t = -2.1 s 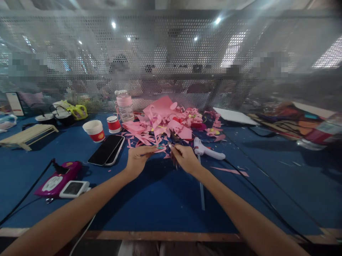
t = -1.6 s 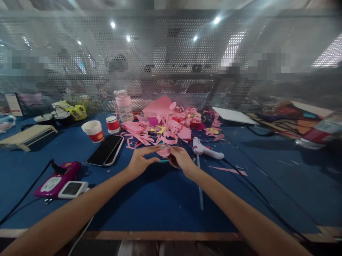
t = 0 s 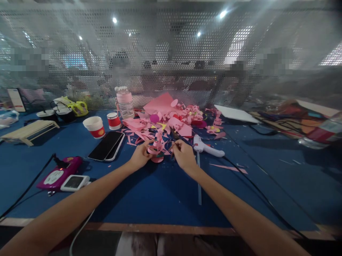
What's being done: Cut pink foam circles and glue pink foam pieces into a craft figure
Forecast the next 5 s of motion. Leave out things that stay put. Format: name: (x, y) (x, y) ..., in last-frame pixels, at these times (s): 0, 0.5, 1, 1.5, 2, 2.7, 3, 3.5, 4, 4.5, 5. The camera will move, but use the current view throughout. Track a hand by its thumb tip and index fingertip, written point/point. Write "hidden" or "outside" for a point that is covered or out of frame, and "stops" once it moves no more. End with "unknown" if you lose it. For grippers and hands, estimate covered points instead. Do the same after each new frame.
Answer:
pink foam craft figure: (157, 147) (157, 147) (157, 148) (158, 146) (147, 135) (142, 133) (142, 133) (144, 132) (141, 130) stops
white hot glue gun: (203, 146) (203, 146) (203, 146) (203, 146) (203, 146) (203, 146) (203, 146) (203, 146) (197, 140) (200, 139) (185, 148)
left hand: (156, 154)/(157, 142) (157, 157)/(156, 139) (157, 164)/(157, 140) (158, 161)/(159, 148) (157, 146)/(153, 143) (154, 144)/(149, 143) (154, 144)/(148, 143) (154, 143)/(148, 143) (152, 140)/(145, 141) stops
right hand: (173, 143)/(172, 149) (173, 142)/(173, 148) (170, 151)/(165, 146) (174, 148)/(168, 145) (163, 147)/(161, 148) (161, 149)/(156, 147) (160, 149)/(156, 147) (159, 150)/(156, 148) (192, 147)/(196, 136) (201, 144)/(202, 139) (178, 154)/(175, 156)

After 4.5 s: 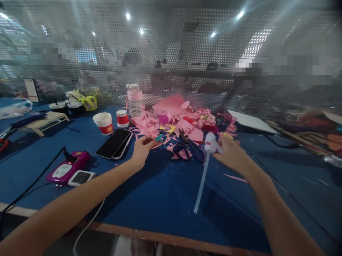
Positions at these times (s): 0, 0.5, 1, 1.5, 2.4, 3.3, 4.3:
white hot glue gun: (212, 145) (196, 154) (194, 156) (193, 156) (192, 156) (193, 155) (195, 154)
right hand: (213, 152)/(215, 146) (191, 162)/(186, 162) (188, 163)/(186, 165) (188, 163)/(185, 166) (189, 162)/(188, 168) (191, 162)/(188, 166) (192, 160)/(192, 165)

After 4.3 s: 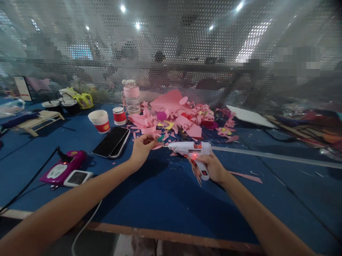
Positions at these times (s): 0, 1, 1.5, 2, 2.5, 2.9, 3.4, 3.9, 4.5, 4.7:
pink foam craft figure: (149, 128) (152, 130) (161, 142) (165, 149) stops
white hot glue gun: (193, 150) (191, 151) (219, 135) (217, 145) (219, 150) stops
left hand: (159, 140)/(155, 140) (160, 141)/(158, 141) (166, 148)/(164, 147) (167, 155)/(164, 156) stops
right hand: (191, 157)/(191, 162) (190, 159)/(188, 162) (213, 141)/(211, 147) (219, 148)/(227, 140) (195, 144)/(195, 150) (174, 160)/(181, 171) (175, 158)/(180, 170) (176, 158)/(180, 168) (175, 160)/(183, 170) (174, 161)/(184, 172)

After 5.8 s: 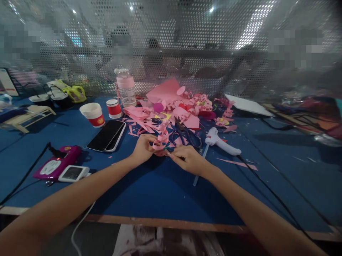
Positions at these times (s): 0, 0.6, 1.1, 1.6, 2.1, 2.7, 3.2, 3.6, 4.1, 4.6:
right hand: (170, 154)/(182, 164) (169, 154)/(180, 164) (172, 152)/(183, 163) (174, 148)/(183, 160) (174, 147)/(183, 159) (175, 146)/(185, 157) (174, 146)/(186, 157) (175, 147)/(185, 159) (173, 150)/(183, 161) (172, 150)/(184, 159)

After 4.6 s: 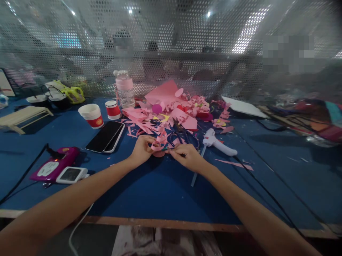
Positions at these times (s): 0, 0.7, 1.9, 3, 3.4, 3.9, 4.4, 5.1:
pink foam craft figure: (160, 141) (160, 141) (151, 133) (146, 128) (148, 127) (149, 128) stops
left hand: (163, 146)/(161, 147) (163, 147)/(162, 147) (161, 138)/(157, 137) (157, 136)/(154, 139) (158, 137)/(157, 135) (162, 138)/(160, 138) stops
right hand: (170, 151)/(183, 160) (167, 153)/(181, 160) (182, 134)/(188, 137) (180, 139)/(187, 137) (177, 142)/(177, 131) (172, 146)/(172, 149) stops

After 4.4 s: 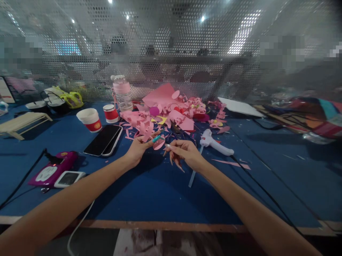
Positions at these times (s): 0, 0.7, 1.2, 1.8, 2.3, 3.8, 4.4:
pink foam craft figure: (145, 131) (145, 132) (146, 132) (146, 132) (146, 132) (138, 130) (136, 130)
white hot glue gun: (211, 141) (211, 141) (211, 141) (211, 141) (211, 141) (222, 119) (190, 140)
left hand: (158, 140)/(154, 142) (158, 140)/(156, 141) (158, 141)/(156, 140) (158, 141)/(156, 142) (159, 141)/(159, 141) (154, 136)/(151, 135) (152, 135)/(151, 134)
right hand: (169, 146)/(168, 152) (169, 147)/(169, 153) (169, 147)/(170, 154) (170, 147)/(170, 154) (169, 147)/(169, 154) (214, 125)/(208, 124) (186, 147)/(183, 150)

